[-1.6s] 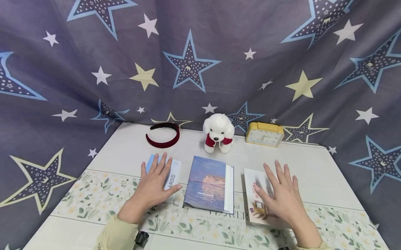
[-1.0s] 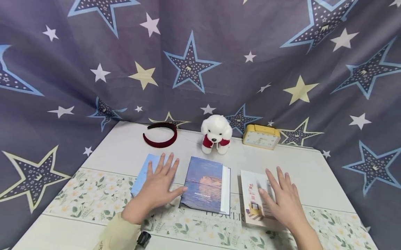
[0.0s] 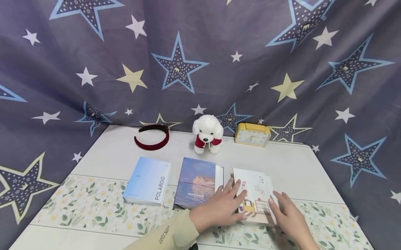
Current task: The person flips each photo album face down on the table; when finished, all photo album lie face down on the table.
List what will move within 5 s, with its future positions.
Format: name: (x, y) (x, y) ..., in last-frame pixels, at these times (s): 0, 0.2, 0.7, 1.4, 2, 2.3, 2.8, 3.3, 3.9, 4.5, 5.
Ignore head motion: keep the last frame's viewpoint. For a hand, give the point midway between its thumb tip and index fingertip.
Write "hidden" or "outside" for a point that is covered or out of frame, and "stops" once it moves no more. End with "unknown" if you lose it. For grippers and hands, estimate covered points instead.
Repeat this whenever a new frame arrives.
white illustrated photo album: (256, 196) (256, 196) (253, 197) (255, 197) (254, 194) (248, 189) (245, 189) (245, 187) (252, 185) (258, 190) (257, 194)
left hand: (243, 203) (244, 204) (240, 207) (245, 203) (248, 195) (249, 191) (247, 188) (245, 182) (236, 182) (242, 192) (242, 199)
right hand: (267, 194) (267, 194) (278, 190) (289, 190) (264, 188) (252, 186) (247, 186) (250, 186) (258, 191) (269, 195) (270, 197)

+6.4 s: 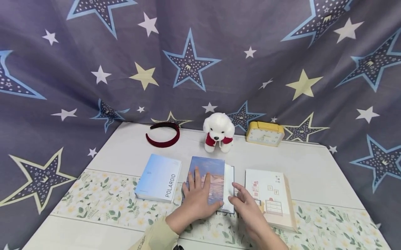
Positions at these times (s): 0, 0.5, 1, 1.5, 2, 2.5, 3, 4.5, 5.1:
purple seascape photo album: (209, 184) (210, 184) (211, 180) (209, 177) (208, 175) (206, 175) (211, 176) (212, 185) (213, 186)
left hand: (212, 186) (208, 181) (211, 179) (213, 176) (204, 171) (193, 165) (194, 167) (189, 184) (154, 171)
right hand: (227, 189) (231, 185) (233, 180) (213, 183) (208, 184) (212, 186) (220, 185) (211, 189) (185, 191)

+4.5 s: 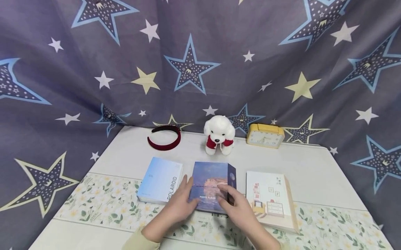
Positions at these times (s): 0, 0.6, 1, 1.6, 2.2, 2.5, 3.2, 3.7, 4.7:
light blue Polaroid photo album: (160, 181) (160, 181) (161, 180) (160, 180) (162, 178) (167, 178) (166, 179) (167, 179) (168, 176)
left hand: (190, 186) (156, 173) (158, 177) (156, 177) (159, 174) (162, 174) (163, 177) (162, 176) (148, 173)
right hand: (213, 190) (186, 193) (172, 193) (172, 187) (175, 183) (171, 186) (167, 187) (168, 188) (173, 191)

